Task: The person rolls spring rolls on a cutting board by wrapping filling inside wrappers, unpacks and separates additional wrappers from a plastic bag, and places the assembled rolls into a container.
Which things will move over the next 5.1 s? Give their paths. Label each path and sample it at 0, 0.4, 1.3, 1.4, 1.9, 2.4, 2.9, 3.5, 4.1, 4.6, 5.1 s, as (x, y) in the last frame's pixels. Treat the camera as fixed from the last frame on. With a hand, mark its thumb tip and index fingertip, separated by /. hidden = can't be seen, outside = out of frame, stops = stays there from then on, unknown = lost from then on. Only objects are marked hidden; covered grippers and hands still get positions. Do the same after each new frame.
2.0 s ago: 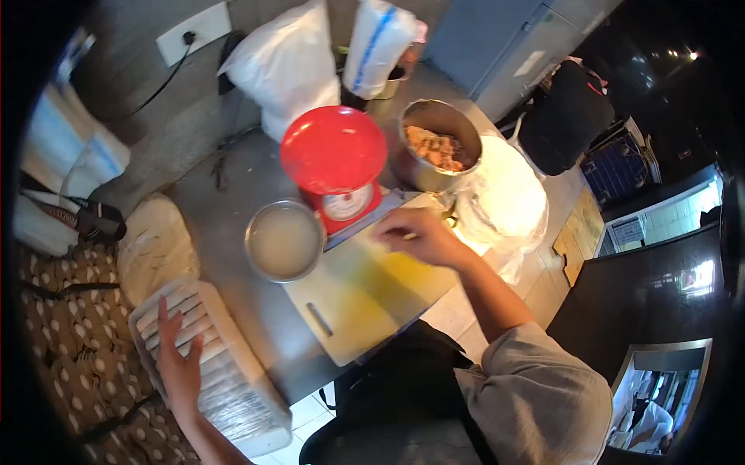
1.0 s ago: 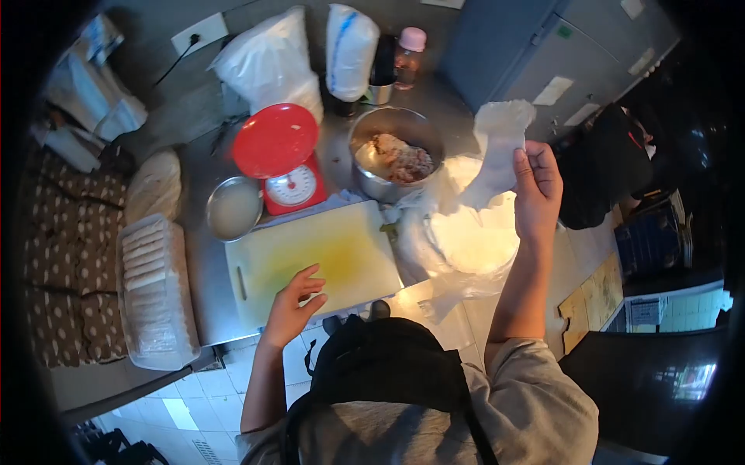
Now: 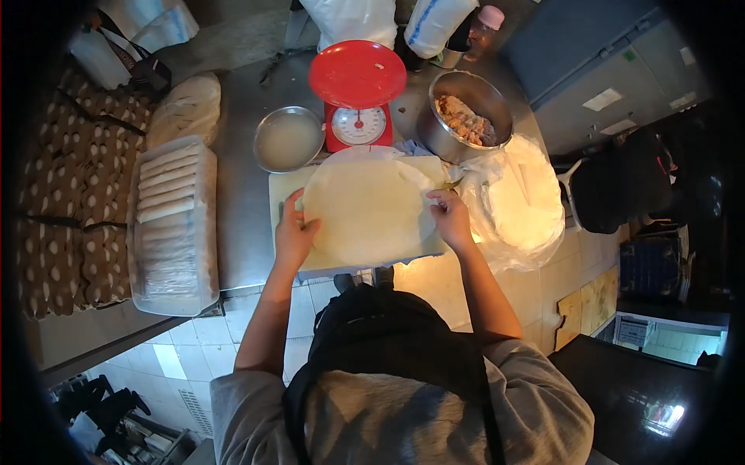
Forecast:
portion of meat filling: hidden hidden (448, 132) (448, 129) (474, 98) (338, 71) (348, 73) (351, 73) (352, 73) (342, 82) (370, 213)
left hand: (319, 223)/(304, 194) (337, 205)/(335, 188) (448, 123)/(432, 112) (448, 122)/(432, 111) (421, 160)/(395, 138) (328, 236)/(302, 218) (293, 253)/(273, 237) (288, 256)/(274, 241) (296, 248)/(285, 232) (289, 258)/(286, 245) (376, 228)/(361, 186)
right hand: (433, 209)/(431, 197) (480, 156)/(475, 142) (440, 134)/(430, 123) (446, 139)/(430, 130) (473, 90)/(462, 75) (350, 75)/(328, 64) (369, 81)/(374, 54) (385, 65)/(384, 60) (412, 68)/(411, 57) (341, 96)/(336, 77) (388, 218)/(379, 200)

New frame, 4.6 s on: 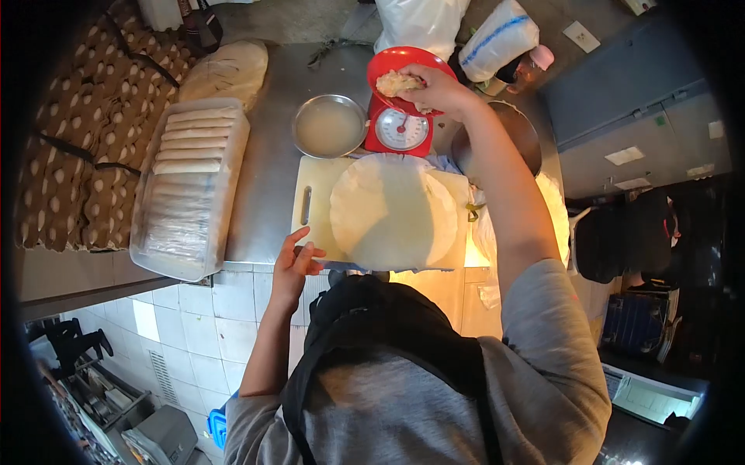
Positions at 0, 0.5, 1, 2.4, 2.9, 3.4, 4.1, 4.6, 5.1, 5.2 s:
portion of meat filling: (402, 85) (397, 217) (403, 216) (421, 220) (410, 219) (404, 222) (384, 221) (387, 220) (401, 219) (403, 220)
left hand: (309, 244)/(307, 230) (399, 232)/(394, 189) (387, 232)/(395, 209) (411, 235)/(422, 213) (425, 229)/(431, 209) (379, 230)/(387, 213) (371, 231)/(371, 210) (369, 232)/(374, 208) (422, 234)/(428, 217) (423, 234)/(430, 219)
right hand: (398, 99)/(396, 79) (413, 225)/(409, 206) (428, 229)/(424, 217) (427, 232)/(427, 212) (437, 235)/(440, 216) (429, 233)/(429, 212) (403, 230)/(402, 219) (408, 226)/(410, 219) (433, 231)/(435, 220) (437, 232)/(440, 217)

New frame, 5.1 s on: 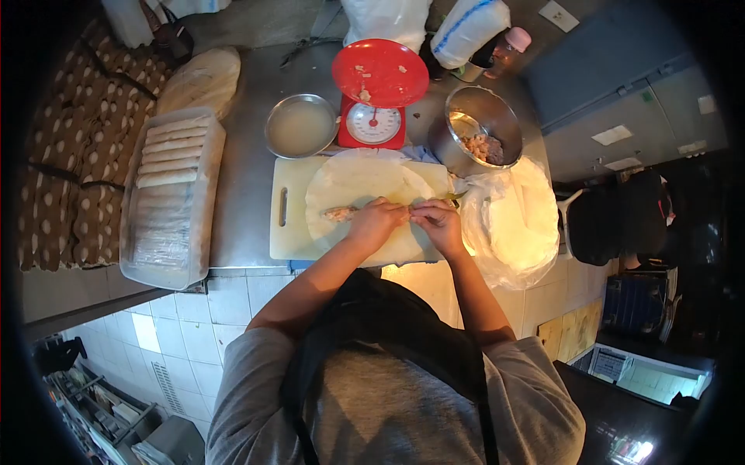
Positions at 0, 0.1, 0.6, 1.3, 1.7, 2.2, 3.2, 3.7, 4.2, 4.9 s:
round spring roll wrapper: (370, 192) (370, 192) (370, 192) (370, 192) (370, 192) (370, 192) (370, 192) (371, 208) (372, 190) (372, 196)
portion of meat filling: (378, 214) (380, 214) (396, 216) (377, 216) (360, 214) (391, 215) (375, 216) (365, 216) hidden hidden
left hand: (401, 228)/(406, 210) (402, 227)/(408, 211) (367, 223)/(372, 210) (336, 228)/(339, 206) (352, 224)/(355, 208) (385, 227)/(389, 209) (326, 227)/(329, 209) (306, 244)/(312, 226) (361, 229)/(368, 203) (354, 230)/(360, 212)
right hand: (412, 223)/(413, 212) (416, 225)/(418, 209) (423, 223)/(424, 210) (406, 224)/(406, 207) (362, 222)/(359, 214) (403, 221)/(403, 212) (430, 231)/(430, 210) (412, 233)/(412, 228) (416, 190)/(416, 184) (384, 228)/(377, 214)

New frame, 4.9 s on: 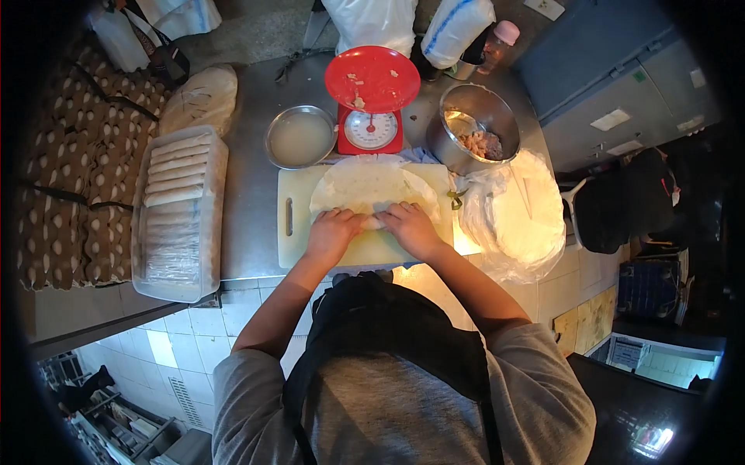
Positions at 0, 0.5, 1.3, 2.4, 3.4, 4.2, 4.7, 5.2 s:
left hand: (359, 235)/(364, 217) (342, 237)/(345, 221) (331, 200)/(337, 188) (382, 192)/(389, 183) (385, 185)/(389, 178) (385, 213)/(390, 177) (370, 244)/(369, 229) (339, 229)/(344, 209)
right hand: (388, 231)/(381, 217) (368, 235)/(358, 219) (336, 245)/(329, 229) (384, 243)/(377, 226) (344, 248)/(337, 229) (413, 241)/(406, 221) (391, 247)/(388, 228) (427, 213)/(430, 200)

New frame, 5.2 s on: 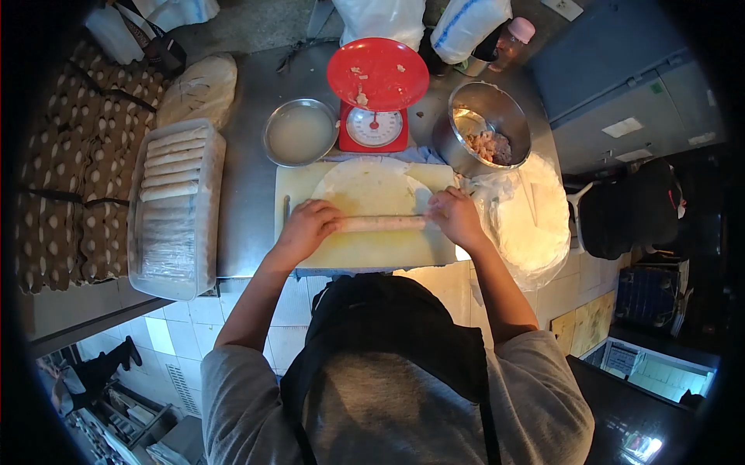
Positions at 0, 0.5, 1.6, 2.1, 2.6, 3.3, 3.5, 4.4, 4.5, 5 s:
round spring roll wrapper: (377, 209) (377, 207) (376, 192) (376, 193) (377, 223) (373, 216) (373, 217) (344, 224) stops
left hand: (338, 231)/(343, 210) (360, 254)/(365, 226) (359, 217)/(366, 198) (337, 215)/(339, 194) (329, 238)/(332, 226) (359, 235)/(366, 215) (359, 235)/(364, 214) (328, 240)/(316, 208) stops
right hand: (430, 217)/(434, 203) (411, 257)/(407, 220) (399, 219)/(390, 201) (420, 209)/(419, 192) (428, 226)/(429, 216) (404, 208)/(402, 191) (413, 201)/(413, 189) (344, 194)/(348, 176) (346, 230)/(350, 198) (365, 221)/(376, 185)

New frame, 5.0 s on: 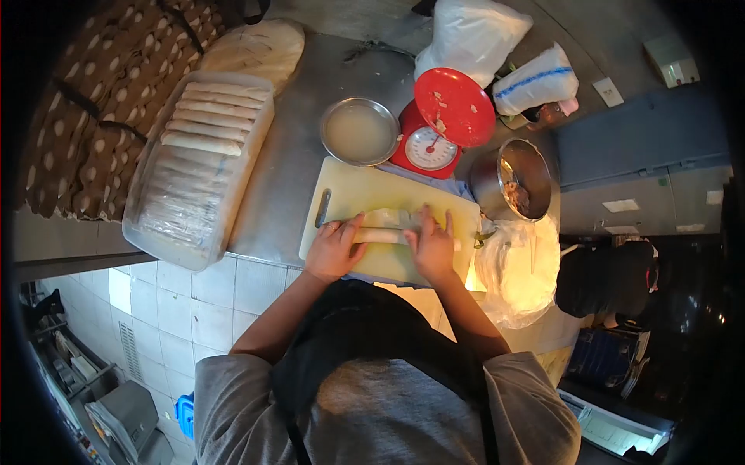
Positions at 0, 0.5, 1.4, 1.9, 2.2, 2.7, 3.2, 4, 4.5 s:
round spring roll wrapper: (383, 232) (381, 235) (379, 237) (392, 236) (383, 236) (395, 237) (410, 237) (411, 224) (408, 238)
left hand: (363, 245)/(361, 213) (361, 248)/(356, 213) (361, 247)/(353, 216) (363, 247)/(353, 216) (362, 248)/(353, 217) (369, 249)/(366, 221) (392, 251)/(398, 240) (383, 217)/(389, 210) (389, 247)/(397, 231)
right hand: (401, 235)/(421, 205) (366, 154)/(371, 138) (379, 247)/(385, 219) (427, 235)/(440, 214) (355, 176)/(360, 147) (422, 232)/(428, 211) (430, 243)/(446, 220) (436, 227)/(437, 218) (428, 251)/(426, 232)

